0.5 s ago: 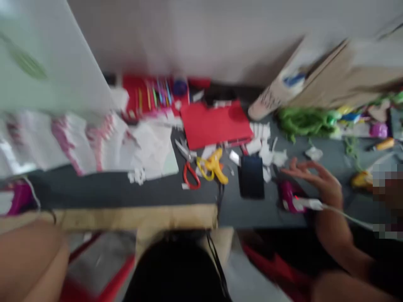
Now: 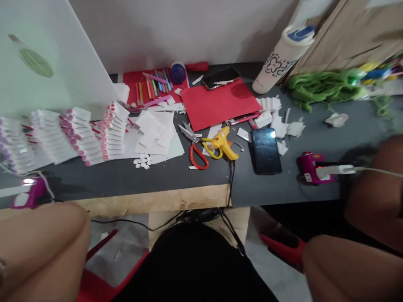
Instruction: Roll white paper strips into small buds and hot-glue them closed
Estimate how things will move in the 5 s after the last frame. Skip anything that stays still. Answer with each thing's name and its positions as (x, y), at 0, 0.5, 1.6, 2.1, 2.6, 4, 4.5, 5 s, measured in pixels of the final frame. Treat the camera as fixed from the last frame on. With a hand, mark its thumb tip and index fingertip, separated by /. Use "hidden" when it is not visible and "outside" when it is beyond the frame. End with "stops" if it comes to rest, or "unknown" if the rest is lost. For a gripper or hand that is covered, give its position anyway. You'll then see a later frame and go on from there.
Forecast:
black smartphone: (266, 151) (267, 142) (237, 126) (230, 132) (231, 130) (241, 134) (239, 136) (244, 137)

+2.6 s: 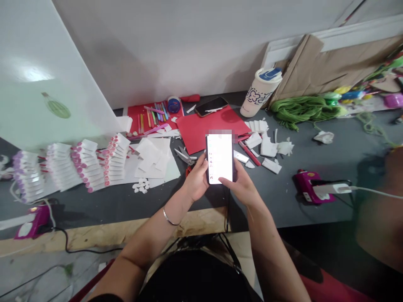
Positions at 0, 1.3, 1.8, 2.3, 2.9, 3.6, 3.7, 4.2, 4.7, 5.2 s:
black smartphone: (220, 158) (230, 161) (228, 163) (232, 164) (239, 166) (234, 165) (232, 164) stops
left hand: (210, 159)/(211, 151) (219, 161)/(218, 153) (217, 163)/(216, 156) (221, 162)/(219, 154) (228, 164)/(227, 157) (223, 163)/(223, 155) (222, 162)/(222, 153) (219, 161)/(217, 152) (213, 157)/(221, 153) (209, 156)/(222, 153)
right hand: (218, 177)/(224, 156) (228, 185)/(229, 161) (251, 170)/(250, 157) (250, 187)/(241, 184) (241, 176)/(239, 165) (255, 176)/(252, 158) (248, 176)/(247, 158) (243, 176)/(244, 162) (240, 181)/(240, 165) (242, 189)/(229, 177)

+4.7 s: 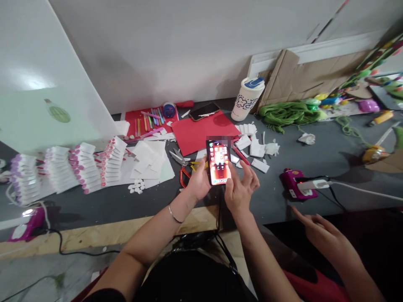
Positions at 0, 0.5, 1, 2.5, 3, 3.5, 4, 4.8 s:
left hand: (205, 158)/(212, 154) (201, 157)/(212, 154) (201, 156)/(209, 155) (202, 157)/(212, 155) (200, 158)/(211, 156) (199, 157)/(209, 157) (201, 157)/(211, 156) (214, 157)/(222, 156)
right hand: (228, 179)/(229, 165) (230, 186)/(219, 176) (245, 186)/(240, 172) (218, 190)/(213, 178) (228, 190)/(220, 180) (233, 165)/(227, 160) (223, 164)/(221, 157) (225, 159)/(225, 154)

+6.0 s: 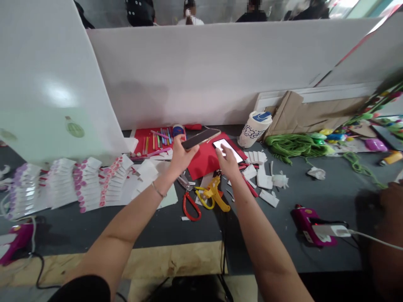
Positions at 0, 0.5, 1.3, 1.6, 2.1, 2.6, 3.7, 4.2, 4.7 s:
smartphone in a light-edged case: (201, 138) (226, 193) (209, 191) (208, 190) (210, 194) (223, 188) (253, 170) (266, 172) (275, 172)
left hand: (197, 147)/(185, 137) (207, 201)/(204, 198) (197, 196)/(207, 190) (195, 196)/(205, 188) (197, 197)/(207, 190) (208, 197)/(210, 187) (167, 241)/(174, 228) (167, 236)/(174, 227) (165, 243)/(172, 234)
right hand: (214, 148)/(217, 145) (241, 186)/(209, 182) (218, 207)/(212, 191) (210, 204)/(208, 192) (213, 204)/(210, 192) (233, 185)/(222, 183) (254, 176)/(248, 166) (279, 175)/(261, 169) (273, 173)/(261, 168)

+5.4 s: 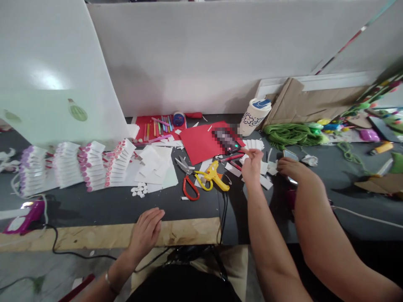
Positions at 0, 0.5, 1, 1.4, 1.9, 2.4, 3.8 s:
black smartphone: (227, 139) (227, 139) (227, 139) (227, 139) (227, 139) (228, 141) (227, 154)
left hand: (158, 221)/(165, 215) (156, 220)/(163, 213) (156, 220)/(163, 212) (177, 200)/(181, 199) (173, 190)/(177, 187) (149, 177)/(149, 173) (147, 189)/(148, 186)
right hand: (246, 160)/(249, 153) (239, 154)/(239, 147) (247, 157)/(250, 147) (213, 185)/(213, 179) (196, 191)/(196, 187) (216, 159)/(223, 151) (215, 150)/(234, 144)

